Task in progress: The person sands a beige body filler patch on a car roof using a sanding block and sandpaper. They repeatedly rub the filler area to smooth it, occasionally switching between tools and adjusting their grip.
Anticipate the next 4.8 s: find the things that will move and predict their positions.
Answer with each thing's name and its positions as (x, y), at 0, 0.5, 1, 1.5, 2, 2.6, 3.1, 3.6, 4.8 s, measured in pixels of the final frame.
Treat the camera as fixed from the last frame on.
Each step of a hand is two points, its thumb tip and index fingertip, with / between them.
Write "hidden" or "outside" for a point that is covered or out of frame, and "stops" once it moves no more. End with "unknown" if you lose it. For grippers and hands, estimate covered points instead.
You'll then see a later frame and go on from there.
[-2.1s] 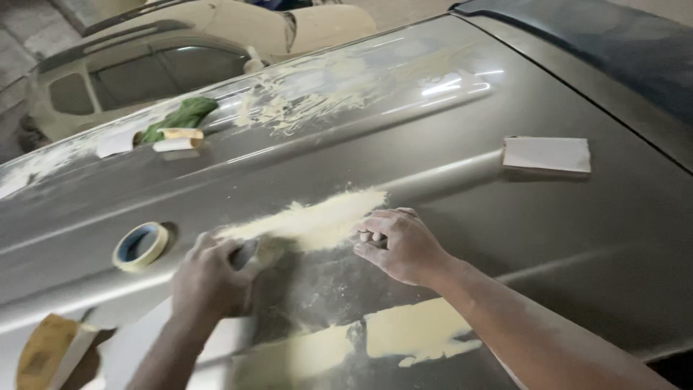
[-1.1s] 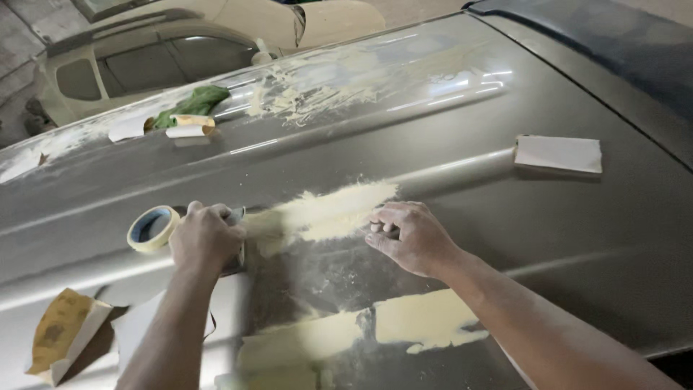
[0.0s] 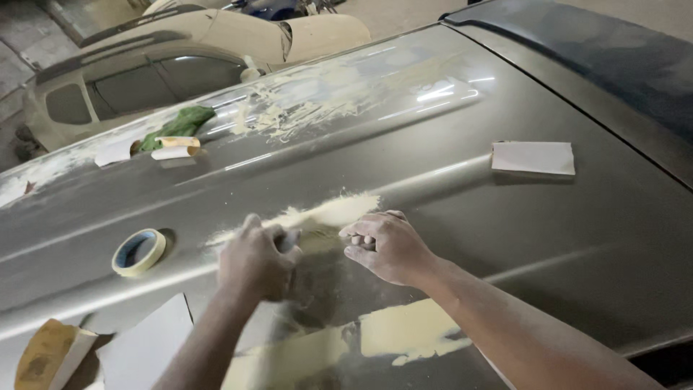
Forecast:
dark grey sanding block: (284, 243) (285, 222) (284, 212) (288, 221) (301, 232) (309, 215) (332, 202) (341, 199) (314, 206)
folded white sandpaper with yellow backing: (290, 265) (289, 250) (288, 235) (291, 245) (307, 257) (313, 233) (332, 221) (347, 214) hidden
left hand: (291, 242)/(279, 237) (304, 226)/(291, 234) (300, 222)/(287, 217) (302, 226)/(289, 228) (310, 227)/(298, 232) (324, 220)/(311, 220) (343, 207)/(329, 204) (355, 210)/(341, 204) (327, 204)/(313, 201)
right hand: (347, 252)/(346, 240) (351, 250)/(348, 240) (352, 250)/(350, 239) (353, 251)/(351, 238) (353, 249)/(351, 236) (393, 186)/(393, 187) (387, 190)/(387, 191) (382, 194)/(383, 193) (397, 193)/(398, 192)

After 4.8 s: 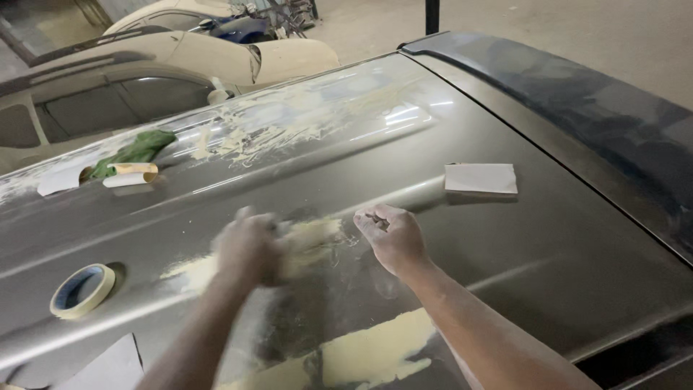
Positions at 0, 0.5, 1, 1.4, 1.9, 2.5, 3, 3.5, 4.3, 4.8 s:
dark grey sanding block: (276, 233) (130, 347) (116, 352) (136, 343) (237, 323) (282, 329) (270, 341) (218, 341) (224, 324) (225, 321)
folded white sandpaper with yellow backing: hidden (130, 333) (117, 343) (136, 336) (202, 319) (253, 286) (250, 292) (186, 303) (209, 334) (208, 333)
left hand: (289, 231)/(275, 229) (97, 320)/(107, 305) (72, 345)/(91, 326) (99, 330)/(107, 312) (209, 304)/(207, 287) (230, 300)/(247, 288) (240, 319)/(241, 301) (181, 315)/(188, 300) (174, 324)/(203, 301) (182, 334)/(200, 310)
right hand: (358, 218)/(360, 216) (303, 276)/(327, 218) (161, 348)/(168, 275) (296, 278)/(318, 224) (226, 338)/(250, 297) (283, 285)/(284, 284) (291, 284)/(298, 278) outside/(220, 307) (222, 379)/(222, 320) (217, 364)/(229, 307)

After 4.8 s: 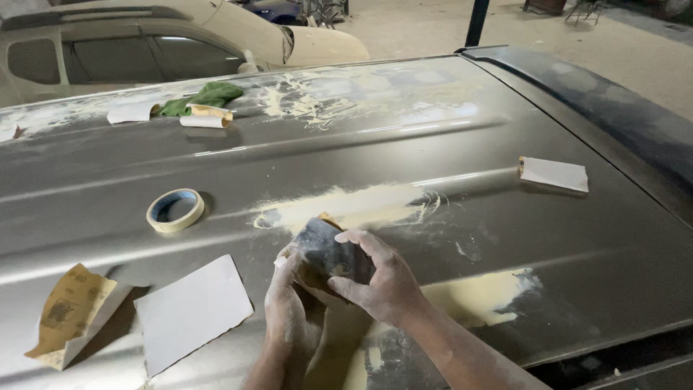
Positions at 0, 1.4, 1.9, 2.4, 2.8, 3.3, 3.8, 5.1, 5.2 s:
dark grey sanding block: (331, 251) (335, 248) (349, 248) (395, 213) (389, 223) (365, 216) (362, 223) (370, 211) (372, 214)
folded white sandpaper with yellow backing: (311, 260) (333, 258) (343, 255) (398, 220) (390, 237) (363, 226) (360, 233) (372, 223) (374, 225)
left hand: (293, 255)/(301, 240) (341, 264)/(305, 242) (357, 266)/(323, 247) (320, 241)/(270, 213) (331, 243)/(303, 217) (327, 240)/(306, 226) (323, 238)/(306, 228) (334, 241)/(321, 231) (332, 240)/(320, 231)
right hand: (329, 284)/(338, 239) (346, 247)/(359, 239) (384, 230)/(373, 231) (384, 216)/(391, 205) (377, 226)/(382, 215) (356, 221)/(361, 218) (351, 222)/(361, 214) (363, 217)/(375, 208) (365, 218)/(374, 203)

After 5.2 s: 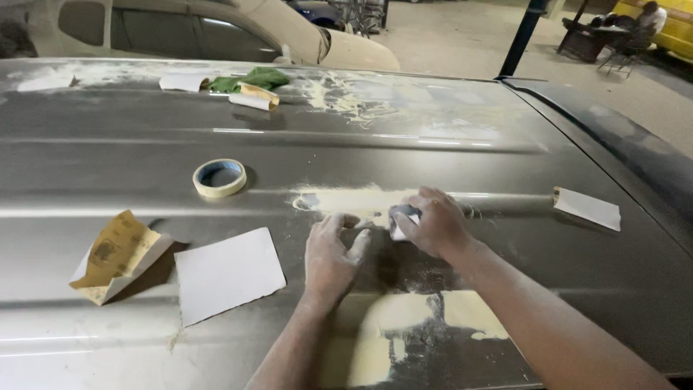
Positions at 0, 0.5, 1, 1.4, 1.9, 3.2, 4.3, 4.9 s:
dark grey sanding block: (404, 217) (414, 213) (409, 197) (406, 203) (401, 184) (362, 202) (338, 197) (344, 192)
folded white sandpaper with yellow backing: (404, 227) (413, 228) (405, 212) (403, 218) (397, 199) (357, 216) (335, 213) (341, 212)
left hand: (366, 233)/(354, 222) (370, 233)/(360, 223) (369, 235)/(359, 224) (370, 233)/(361, 224) (370, 229)/(361, 222) (301, 209)/(301, 200) (307, 210)/(305, 197) (312, 208)/(310, 197)
right hand: (397, 218)/(407, 206) (403, 221)/(412, 204) (398, 199)/(409, 194) (394, 200)/(405, 189) (395, 193)/(407, 181) (350, 202)/(361, 178) (331, 198)/(340, 177) (342, 196)/(352, 177)

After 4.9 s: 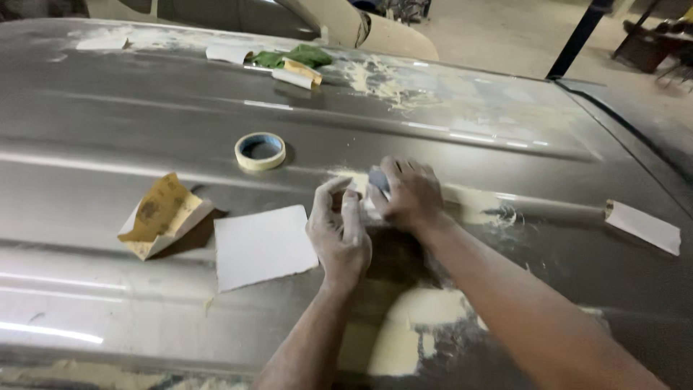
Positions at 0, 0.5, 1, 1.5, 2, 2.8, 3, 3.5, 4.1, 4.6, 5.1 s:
dark grey sanding block: (379, 180) (417, 174) (432, 176) (449, 198) (462, 177) (467, 185) (457, 194) (435, 190) (417, 178) (391, 189) (394, 208)
folded white sandpaper with yellow backing: (374, 200) (412, 189) (426, 193) (444, 214) (456, 191) (461, 201) (450, 208) (427, 203) (410, 195) (386, 207) (390, 226)
left hand: (349, 192)/(349, 181) (350, 191)/(348, 177) (353, 197)/(353, 182) (356, 201)/(357, 188) (365, 200)/(368, 186) (374, 205)/(377, 193) (381, 204)/(384, 193) (375, 202)/(379, 192) (363, 197)/(366, 184) (357, 195)/(357, 180) (351, 192)/(352, 180)
right hand: (377, 184)/(389, 166) (407, 184)/(417, 174) (426, 184)/(441, 170) (444, 194)/(455, 177) (459, 185)/(471, 168) (466, 194)/(478, 178) (454, 198)/(463, 185) (432, 194)/(445, 178) (413, 187)/(423, 172) (386, 187)/(396, 170) (380, 221)/(398, 205)

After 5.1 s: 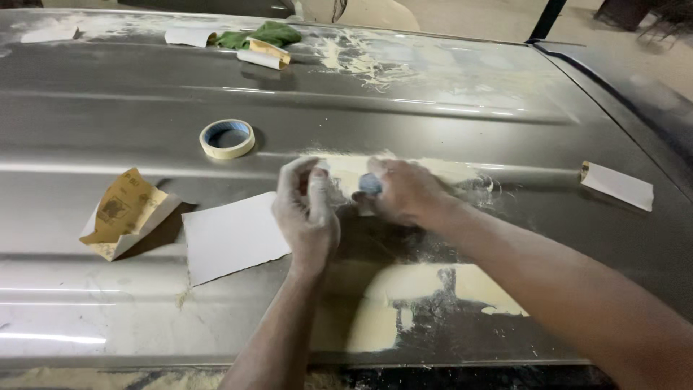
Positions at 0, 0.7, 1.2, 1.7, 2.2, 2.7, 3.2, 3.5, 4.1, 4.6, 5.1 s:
dark grey sanding block: (370, 185) (564, 228) (557, 229) (552, 222) (557, 226) (478, 267) (482, 239) (491, 227) (511, 263) (511, 250) (529, 228)
folded white sandpaper with yellow backing: (367, 204) (563, 227) (556, 228) (551, 221) (556, 226) (470, 286) (473, 252) (482, 241) (504, 278) (504, 262) (520, 243)
left hand: (319, 172)/(320, 159) (466, 255)/(433, 207) (402, 171)/(364, 141) (470, 196)/(439, 161) (393, 199)/(358, 166) (402, 217)/(370, 179) (400, 214)/(373, 176) (401, 213)/(374, 177) (405, 216)/(380, 179) stops
right hand: (357, 199)/(374, 181) (624, 188)/(547, 196) (610, 191)/(547, 196) (600, 184)/(543, 190) (609, 180)/(540, 191) (464, 275)/(472, 257) (474, 239)/(480, 237) (487, 229)/(488, 226) (505, 246)/(502, 239) (513, 245)/(508, 239) (534, 235)/(537, 231)

